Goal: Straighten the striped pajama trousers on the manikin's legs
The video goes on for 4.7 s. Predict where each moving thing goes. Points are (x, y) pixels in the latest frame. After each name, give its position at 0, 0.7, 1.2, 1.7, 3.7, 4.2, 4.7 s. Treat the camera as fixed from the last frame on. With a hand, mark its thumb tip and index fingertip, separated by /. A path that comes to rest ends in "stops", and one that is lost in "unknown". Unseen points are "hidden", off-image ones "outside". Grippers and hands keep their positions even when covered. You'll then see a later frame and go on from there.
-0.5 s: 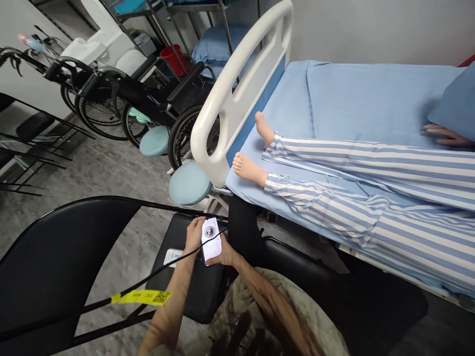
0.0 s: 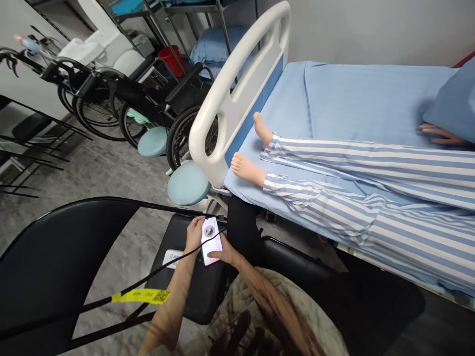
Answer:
manikin leg in striped pajama trousers: (356, 219) (356, 219) (356, 219) (356, 219) (356, 219) (338, 209) (367, 207)
left hand: (205, 219)/(205, 218) (205, 222)/(204, 221) (205, 222)/(205, 219) (200, 222)/(200, 222) (295, 215)/(302, 204) (272, 186)/(280, 180) (279, 179)/(287, 170)
right hand: (208, 257)/(212, 236) (207, 262)/(213, 236) (208, 254)/(213, 237) (214, 247)/(215, 234) unknown

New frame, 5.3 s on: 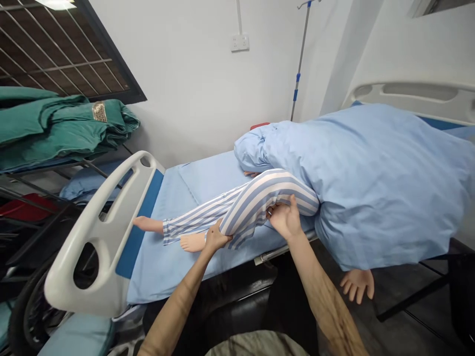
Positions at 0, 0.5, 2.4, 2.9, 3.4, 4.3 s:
manikin leg in striped pajama trousers: (256, 196) (231, 222) (237, 223) (223, 245) (253, 215) (230, 234)
right hand: (288, 192)/(274, 196) (269, 216)/(259, 216) (287, 218)/(275, 219) (266, 237)/(262, 240) unknown

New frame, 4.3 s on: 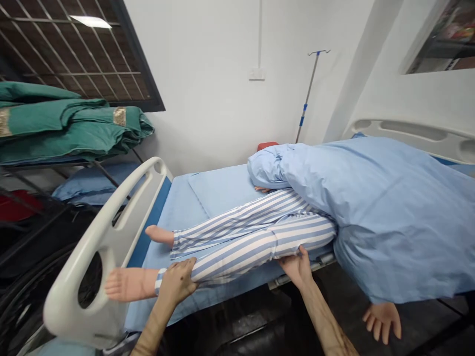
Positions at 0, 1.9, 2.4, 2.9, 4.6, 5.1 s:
manikin leg in striped pajama trousers: (249, 251) (258, 259) (251, 259) (245, 259) (238, 256) (238, 256)
manikin leg in striped pajama trousers: (237, 219) hidden (248, 219) (245, 220) stops
left hand: (195, 277)/(199, 263) (214, 278)/(215, 261) unknown

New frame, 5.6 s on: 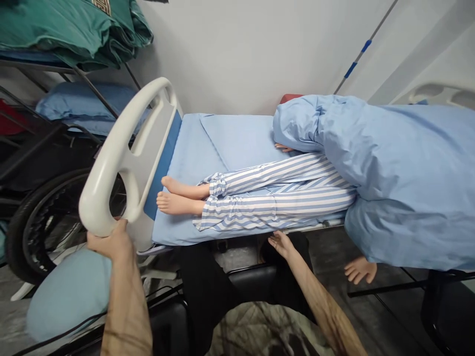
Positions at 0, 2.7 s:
left hand: (127, 218)/(109, 218) (164, 232)/(127, 240)
right hand: (274, 232)/(275, 234) (206, 203)/(207, 191)

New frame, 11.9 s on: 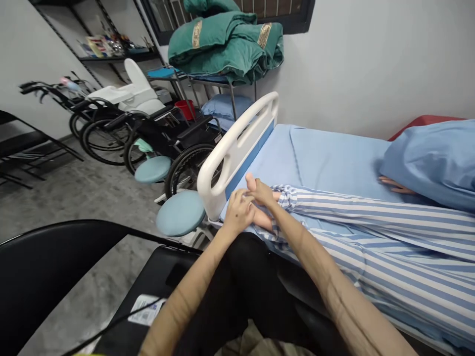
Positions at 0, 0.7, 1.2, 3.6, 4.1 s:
manikin leg in striped pajama trousers: (353, 208) (345, 209) (363, 207) (365, 209) (359, 206)
left hand: (248, 203)/(252, 197) (156, 213)/(156, 210) (252, 178)/(251, 178) (251, 173)/(248, 175) (254, 172)/(253, 175)

